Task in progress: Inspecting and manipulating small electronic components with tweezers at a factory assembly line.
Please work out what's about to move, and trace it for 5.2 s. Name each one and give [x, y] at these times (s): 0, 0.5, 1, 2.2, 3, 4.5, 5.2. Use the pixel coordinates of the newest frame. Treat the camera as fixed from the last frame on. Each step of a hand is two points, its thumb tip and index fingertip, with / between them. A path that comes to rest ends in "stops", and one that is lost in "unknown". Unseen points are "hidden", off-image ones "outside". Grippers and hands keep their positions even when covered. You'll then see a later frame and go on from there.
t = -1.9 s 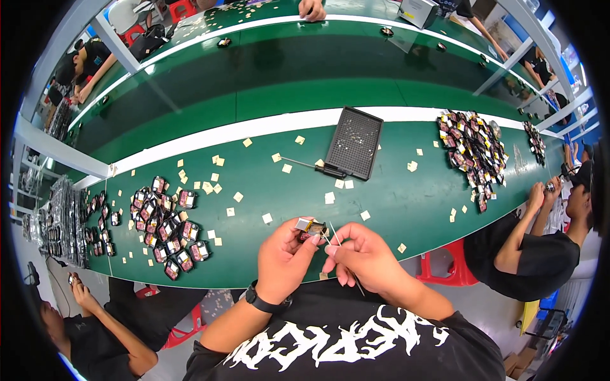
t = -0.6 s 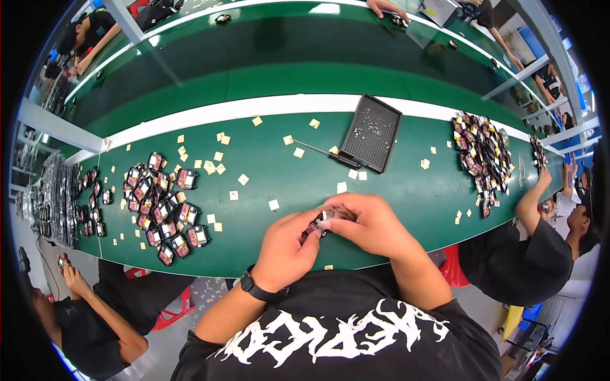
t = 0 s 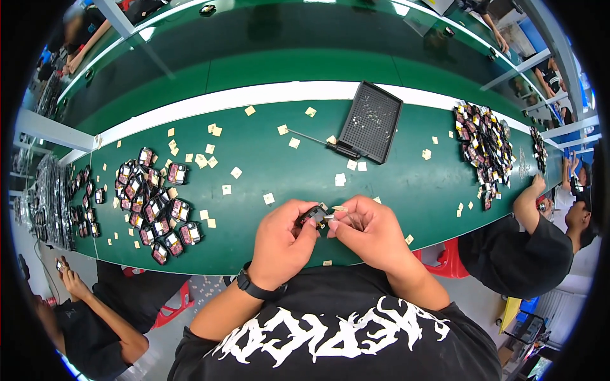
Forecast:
metal tweezers: [351, 220] [350, 208] [349, 203] [389, 238] [343, 239] [337, 221] [333, 230]
small black electronic module: [313, 217] [312, 215] [317, 217] [315, 223] [303, 205] [318, 216] [320, 219]
small yellow adhesive backing square: [337, 208] [337, 191] [335, 183] [378, 235] [322, 230] hidden hidden
left hand: [313, 221]/[317, 209] [313, 224]/[318, 205] [316, 226]/[321, 203] [299, 240]/[320, 205] [316, 238]/[301, 182] [303, 231]/[320, 196] [301, 231]/[322, 197]
right hand: [330, 222]/[333, 220] [322, 219]/[324, 217] [321, 217]/[331, 220] [363, 239]/[392, 246] [335, 250]/[339, 236] [357, 224]/[348, 212] [352, 232]/[341, 220]

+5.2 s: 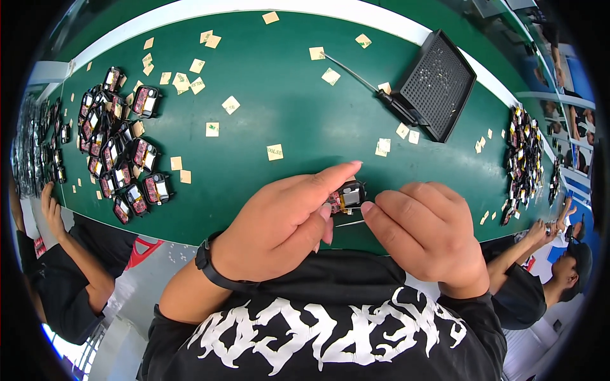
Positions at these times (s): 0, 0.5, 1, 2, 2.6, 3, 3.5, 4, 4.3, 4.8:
metal tweezers: [360, 216] [358, 224] [359, 217] [357, 220] [354, 223] [376, 221] [361, 286] [340, 309] [327, 315] [324, 311]
small black electronic module: [347, 197] [349, 205] [346, 197] [344, 199] [344, 201] [340, 201] [336, 257] [320, 290] [310, 300] [306, 301]
left hand: [316, 208]/[357, 166] [320, 210]/[361, 170] [318, 207]/[356, 168] [316, 208]/[357, 168] [323, 210]/[359, 173] [328, 209]/[356, 176] [294, 268]/[344, 224] [281, 295]/[336, 258] [277, 302]/[333, 270] [275, 303]/[330, 269]
right hand: [382, 224]/[377, 208] [384, 224]/[381, 215] [383, 221]/[382, 207] [379, 223]/[379, 208] [381, 228]/[379, 214] [398, 229]/[396, 212] [387, 287]/[385, 277] [370, 307]/[367, 307] [354, 312]/[350, 312] [352, 313]/[348, 312]

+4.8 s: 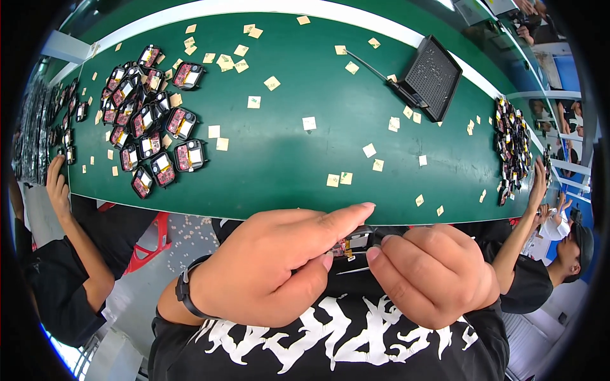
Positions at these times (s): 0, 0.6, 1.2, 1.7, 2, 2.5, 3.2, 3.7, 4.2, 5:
metal tweezers: [362, 262] [361, 267] [354, 259] [361, 256] [353, 264] [347, 270] [365, 265] hidden hidden [489, 172]
small black electronic module: [350, 244] [350, 247] [350, 240] [328, 229] [331, 245] [341, 253] [375, 245] [186, 157] [112, 136] [104, 142]
left hand: [316, 256]/[371, 205] [316, 259]/[369, 207] [324, 250]/[365, 204] [299, 246]/[336, 195] [299, 257]/[345, 203] [303, 262]/[354, 218] [320, 263]/[382, 212] [183, 171]/[179, 144] [105, 140]/[108, 143] [249, 198]/[269, 153]
right hand: [388, 262]/[387, 255] [393, 271]/[383, 255] [385, 263]/[380, 250] [387, 258]/[384, 242] [381, 264]/[376, 253] [375, 270]/[373, 261] [393, 265]/[392, 255] [460, 185]/[473, 162] [486, 178]/[495, 175] [491, 179]/[495, 174]

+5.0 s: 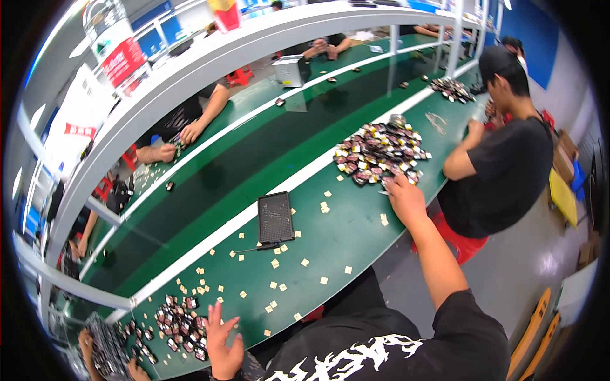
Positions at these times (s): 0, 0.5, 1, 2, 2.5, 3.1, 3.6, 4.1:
metal tweezers: [384, 192] [350, 271] [299, 284] [281, 302] [283, 307] [295, 299] [298, 296] [303, 292]
small black electronic module: [389, 181] [313, 278] [270, 281] [255, 299] [258, 297] [266, 301] [272, 300] [278, 308]
small yellow adhesive backing square: hidden hidden hidden hidden hidden [289, 299] [290, 293] [288, 283]
left hand: [245, 338]/[234, 316] [287, 287]/[303, 272] [271, 289]/[268, 267] [253, 303]/[254, 285] [259, 305]/[256, 285] [266, 305]/[265, 289] [272, 309]/[270, 289] [278, 317]/[280, 295]
right hand: [391, 193]/[389, 186] [332, 267]/[321, 264] [301, 288]/[296, 279] [273, 307]/[284, 299] [274, 311]/[267, 300] [279, 304]/[280, 298] [281, 303]/[280, 300] [283, 306]/[289, 297]

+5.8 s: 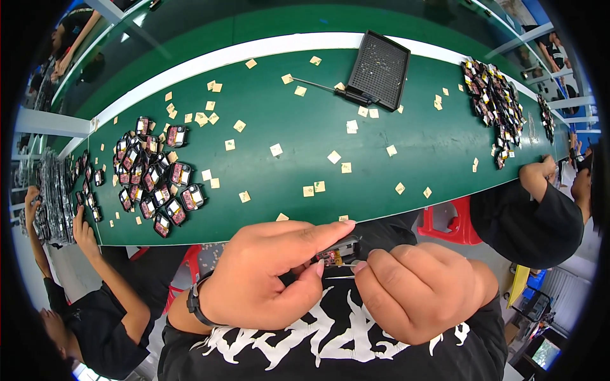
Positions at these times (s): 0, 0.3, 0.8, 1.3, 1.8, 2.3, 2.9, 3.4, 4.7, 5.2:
metal tweezers: [347, 271] [347, 269] hidden hidden hidden hidden [369, 184] [372, 173] [367, 217] [372, 209]
small black electronic module: [337, 253] [342, 252] [227, 199] [119, 198] [115, 197] stops
small black electronic module: hidden hidden hidden [495, 158] [502, 155] [472, 161] [321, 180] [340, 183] [324, 174] [330, 178]
left hand: [302, 264]/[348, 226] [310, 261]/[351, 227] [224, 210]/[226, 184] [115, 201]/[115, 197] [116, 186]/[109, 191] [288, 190]/[291, 167] [304, 167]/[334, 159] [323, 174]/[338, 155] [318, 185]/[314, 164] [317, 184]/[316, 169]
right hand: [375, 280]/[374, 265] [376, 282]/[375, 268] [490, 168]/[502, 161] [489, 151]/[502, 152] [500, 163]/[503, 160] [465, 174]/[471, 172] [369, 199]/[366, 188] [357, 174]/[355, 178] [347, 201]/[357, 199] [354, 197]/[372, 193]

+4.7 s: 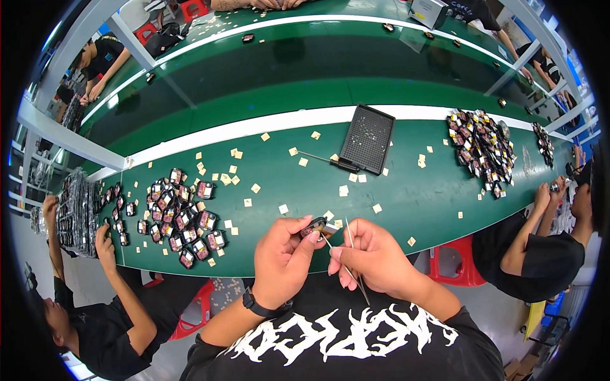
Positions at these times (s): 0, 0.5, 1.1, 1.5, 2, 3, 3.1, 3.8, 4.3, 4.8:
metal tweezers: [350, 262] [354, 256] [349, 245] [355, 240] [359, 240] hidden hidden hidden hidden hidden
small black electronic module: [317, 229] [321, 232] [321, 233] [321, 235] [325, 235] [323, 237] [321, 238] [325, 265] [204, 238] [153, 229]
left hand: [312, 237]/[310, 221] [311, 237]/[311, 225] [311, 235]/[311, 223] [320, 242]/[315, 230] [324, 242]/[319, 234] [322, 241]/[320, 229] [321, 243]/[319, 231] [314, 279]/[319, 255] [211, 244]/[196, 231] [159, 228]/[149, 232]
right hand: [334, 250]/[343, 248] [340, 247]/[354, 243] [340, 244]/[354, 241] [337, 240]/[339, 231] [338, 242]/[337, 237] [368, 222]/[366, 211] [381, 218]/[380, 206] [490, 190]/[498, 182] [496, 193]/[497, 184] [495, 188]/[496, 179]

